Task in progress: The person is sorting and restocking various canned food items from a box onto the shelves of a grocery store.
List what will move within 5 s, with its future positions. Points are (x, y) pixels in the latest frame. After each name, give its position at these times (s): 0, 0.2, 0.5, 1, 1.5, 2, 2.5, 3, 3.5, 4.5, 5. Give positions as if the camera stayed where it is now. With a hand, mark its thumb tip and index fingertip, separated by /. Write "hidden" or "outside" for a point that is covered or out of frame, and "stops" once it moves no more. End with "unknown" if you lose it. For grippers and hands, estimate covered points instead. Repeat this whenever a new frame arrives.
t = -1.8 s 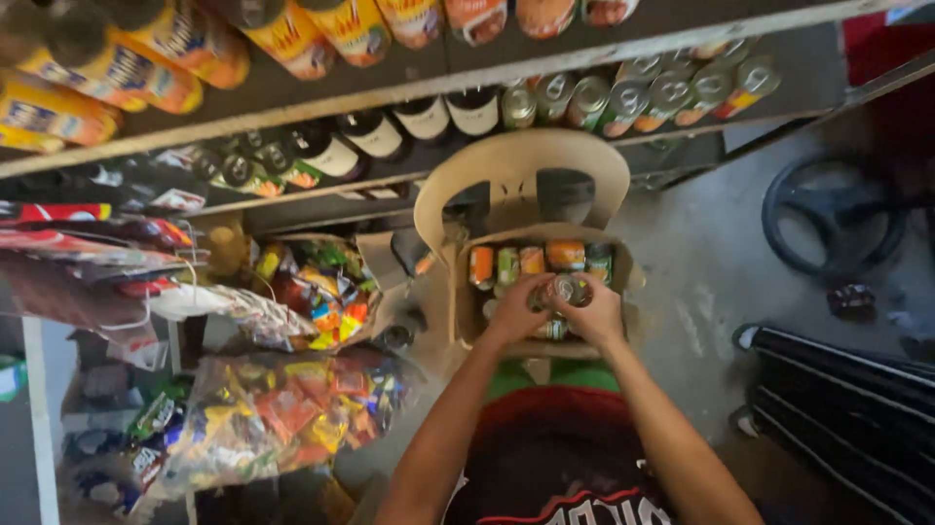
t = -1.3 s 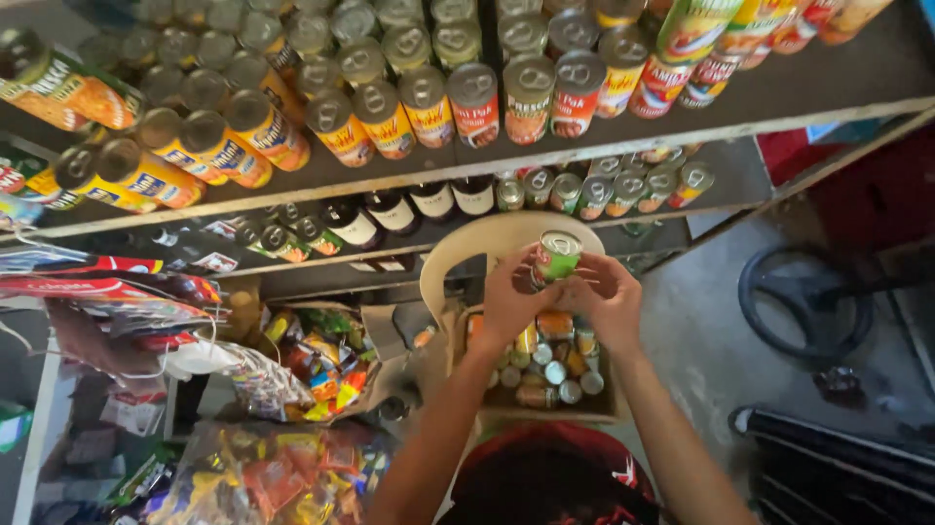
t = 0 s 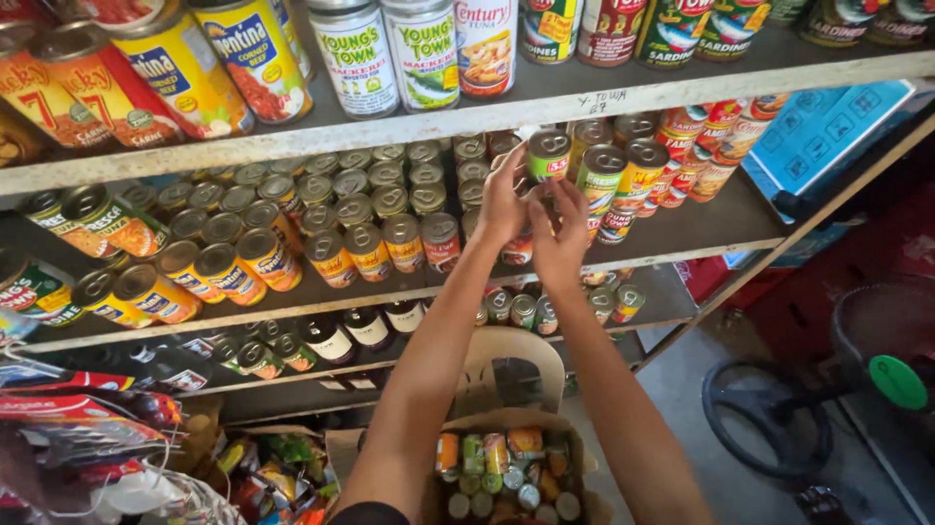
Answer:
left hand: (546, 183)/(534, 138) (539, 190)/(547, 139) (538, 172)/(534, 142) (535, 171)/(537, 140) (542, 187)/(537, 167) (534, 202)/(537, 184) (532, 208)/(536, 184) (530, 213)/(524, 172) (498, 299)/(492, 266) (475, 511)/(466, 492) outside/(461, 507)
right hand: (536, 206)/(551, 180) (526, 208)/(542, 182) (528, 200)/(545, 176) (529, 201)/(544, 177) (538, 215)/(544, 189) (539, 225)/(541, 191) (535, 225)/(550, 186) (535, 226)/(550, 184) (508, 302)/(516, 261) (494, 513)/(496, 481) (483, 476)/(496, 440)

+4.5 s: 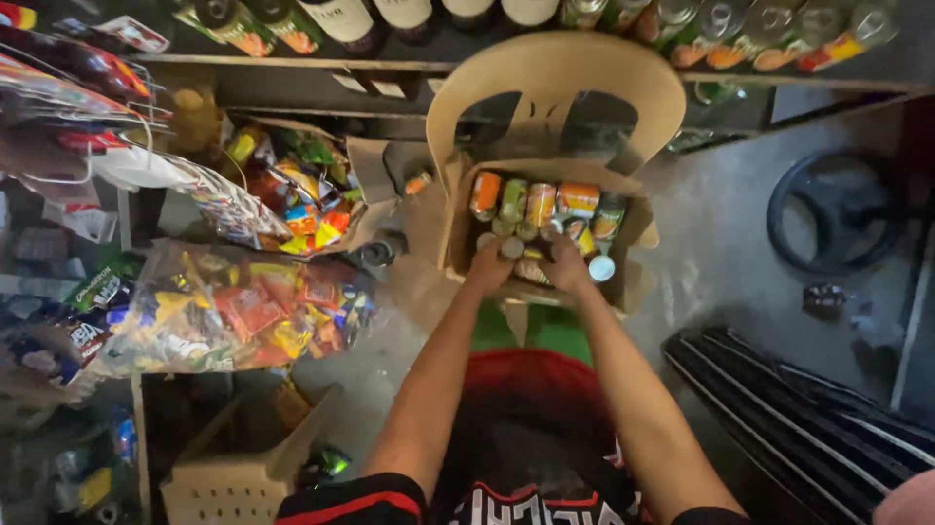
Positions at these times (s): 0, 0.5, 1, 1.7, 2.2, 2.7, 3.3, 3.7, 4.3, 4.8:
tall yellow-orange can with red lettering: (541, 203) (541, 198) (558, 193) (709, 112) outside outside outside outside stops
left hand: (518, 255)/(511, 233) (508, 269)/(500, 243) (507, 262)/(503, 244) (699, 152)/(686, 90) outside outside outside outside (621, 95)/(627, 68) (529, 250)/(522, 227)
right hand: (538, 262)/(549, 232) (534, 222)/(560, 188) (556, 197)/(575, 182) (698, 133)/(774, 91) outside outside outside outside (623, 83)/(629, 67) (517, 252)/(530, 231)

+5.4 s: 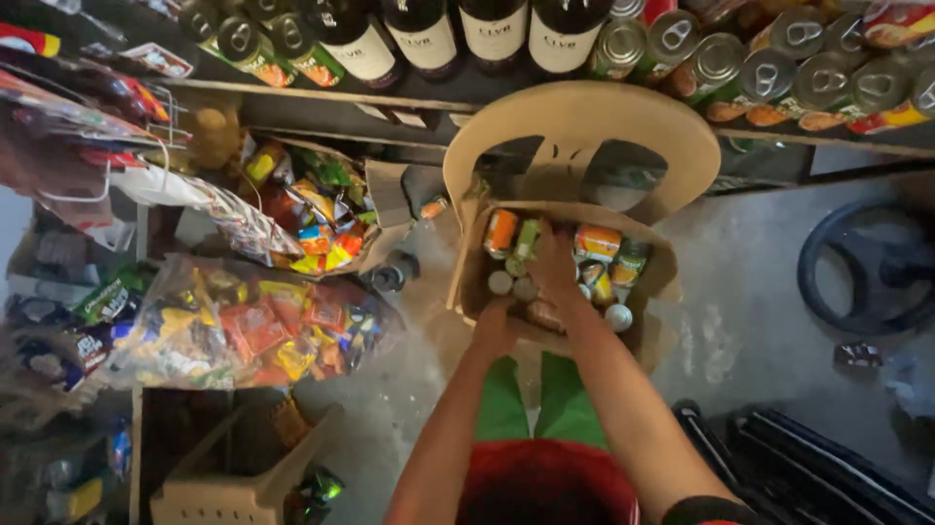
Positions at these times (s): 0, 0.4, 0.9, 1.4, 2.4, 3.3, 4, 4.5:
light green Fresca can: (526, 241) (515, 263) (537, 237) (589, 146) (689, 89) outside outside outside
left hand: (522, 323)/(514, 297) (512, 322)/(511, 302) (526, 245)/(536, 246) (583, 151)/(584, 145) (680, 110)/(670, 94) outside unknown
right hand: (524, 261)/(545, 219) (513, 259)/(525, 254) (552, 244)/(560, 230) (609, 184)/(619, 169) (718, 153)/(739, 133) outside outside outside

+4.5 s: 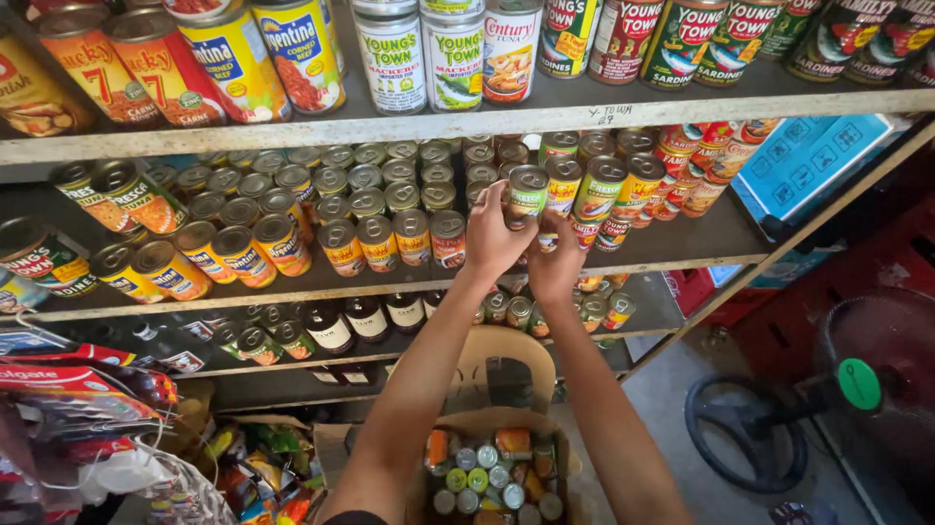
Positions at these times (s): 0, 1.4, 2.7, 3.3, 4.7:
light green Fresca can: (523, 197) hidden (504, 205) stops
yellow Argentina corned beef can: hidden (519, 470) (475, 454) (479, 314) (467, 198)
left hand: (532, 214)/(511, 181) (476, 503)/(468, 492) (471, 470)/(447, 438) (483, 343)/(459, 309) (471, 235)/(447, 186)
right hand: (533, 230)/(544, 211) (472, 512)/(490, 468) (463, 456)/(484, 436) (458, 313)/(487, 285) (467, 248)/(480, 223)

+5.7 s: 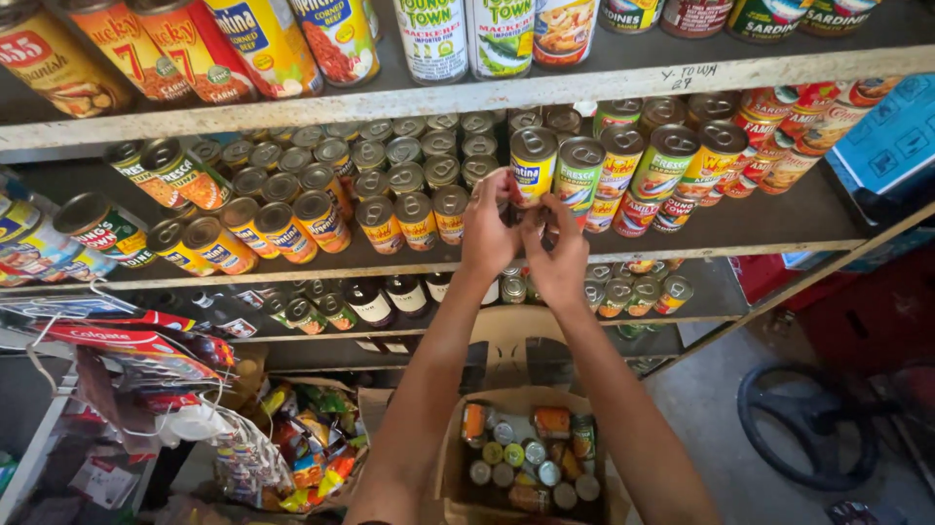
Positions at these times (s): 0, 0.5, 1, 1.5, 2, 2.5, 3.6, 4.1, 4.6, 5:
yellow Argentina corned beef can: (532, 166) (457, 175) (308, 205) (280, 193) (284, 177) (291, 179) hidden hidden hidden hidden
left hand: (537, 206)/(512, 170) (481, 199)/(432, 168) (344, 219)/(286, 211) (311, 207)/(251, 197) (301, 220)/(253, 188) (286, 225)/(263, 191) (494, 460)/(492, 447) (497, 486)/(491, 468) (488, 485)/(483, 471) (512, 478)/(503, 462)
right hand: (530, 225)/(546, 200) (492, 226)/(504, 194) (440, 254)/(447, 228) (347, 242)/(347, 204) (308, 222)/(307, 173) (325, 237)/(312, 184) (502, 470)/(491, 461) (551, 473)/(554, 434) (573, 422)/(568, 425) (563, 421)/(570, 421)

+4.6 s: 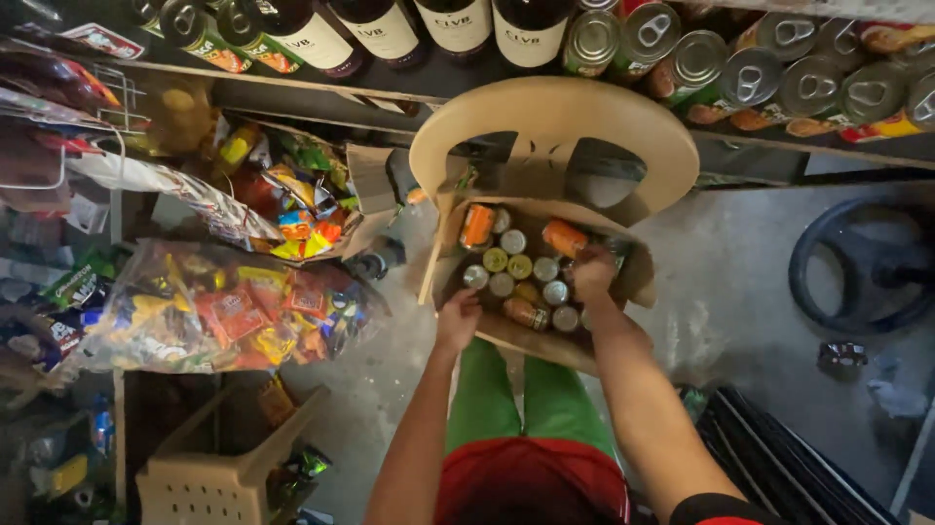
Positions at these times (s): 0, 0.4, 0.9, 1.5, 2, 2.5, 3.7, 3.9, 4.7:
short yellow-orange can: (565, 238) (577, 255) (595, 256) (745, 187) outside hidden hidden hidden hidden
left hand: (479, 303)/(476, 285) (510, 308)/(503, 288) (582, 281)/(583, 221) (659, 219)/(685, 130) (867, 192)/outside outside (353, 17)/outside (446, 188)/(447, 157) (482, 342)/(477, 316)
right hand: (595, 244)/(587, 245) (591, 257)/(600, 259) (626, 244)/(640, 239) (699, 240)/(748, 177) (879, 158)/outside outside (369, 9)/outside (456, 164)/(446, 147) (531, 328)/(537, 321)

